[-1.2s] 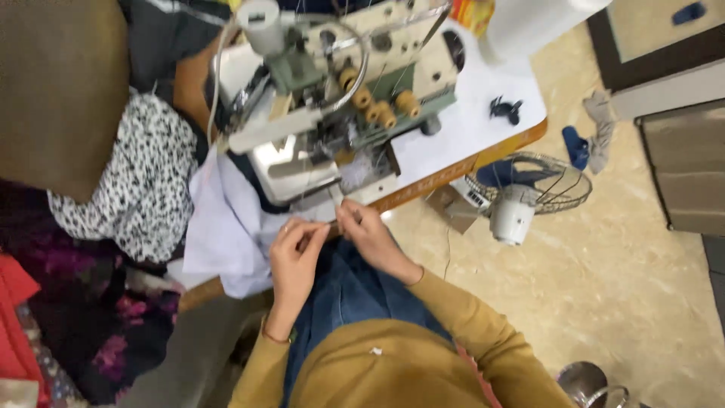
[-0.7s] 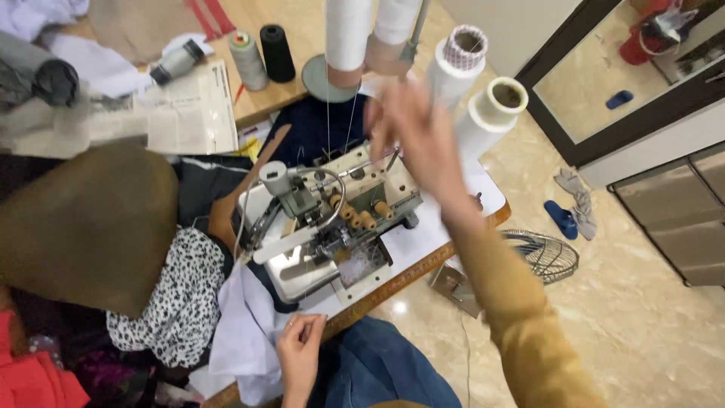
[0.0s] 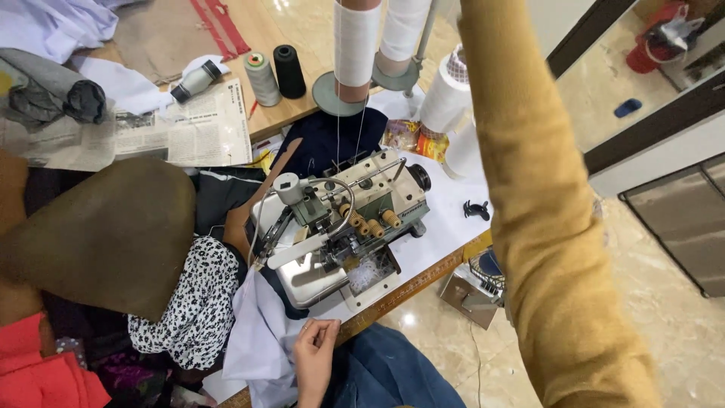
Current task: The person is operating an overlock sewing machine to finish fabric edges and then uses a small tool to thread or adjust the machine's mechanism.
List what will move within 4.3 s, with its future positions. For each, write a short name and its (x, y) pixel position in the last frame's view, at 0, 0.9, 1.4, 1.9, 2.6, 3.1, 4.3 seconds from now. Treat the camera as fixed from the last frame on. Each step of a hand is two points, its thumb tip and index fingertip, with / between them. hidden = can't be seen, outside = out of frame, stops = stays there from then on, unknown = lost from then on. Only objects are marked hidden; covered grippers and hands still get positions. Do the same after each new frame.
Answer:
metal tweezers: hidden hidden (370, 39) (378, 122) (396, 324) (391, 321) (380, 351)
right hand: (497, 39)/outside (357, 43)/(380, 19) (344, 53)/(362, 42) (365, 53)/(377, 40) (396, 315)/(379, 329) (365, 329)/(368, 316) (359, 351)/(369, 346)

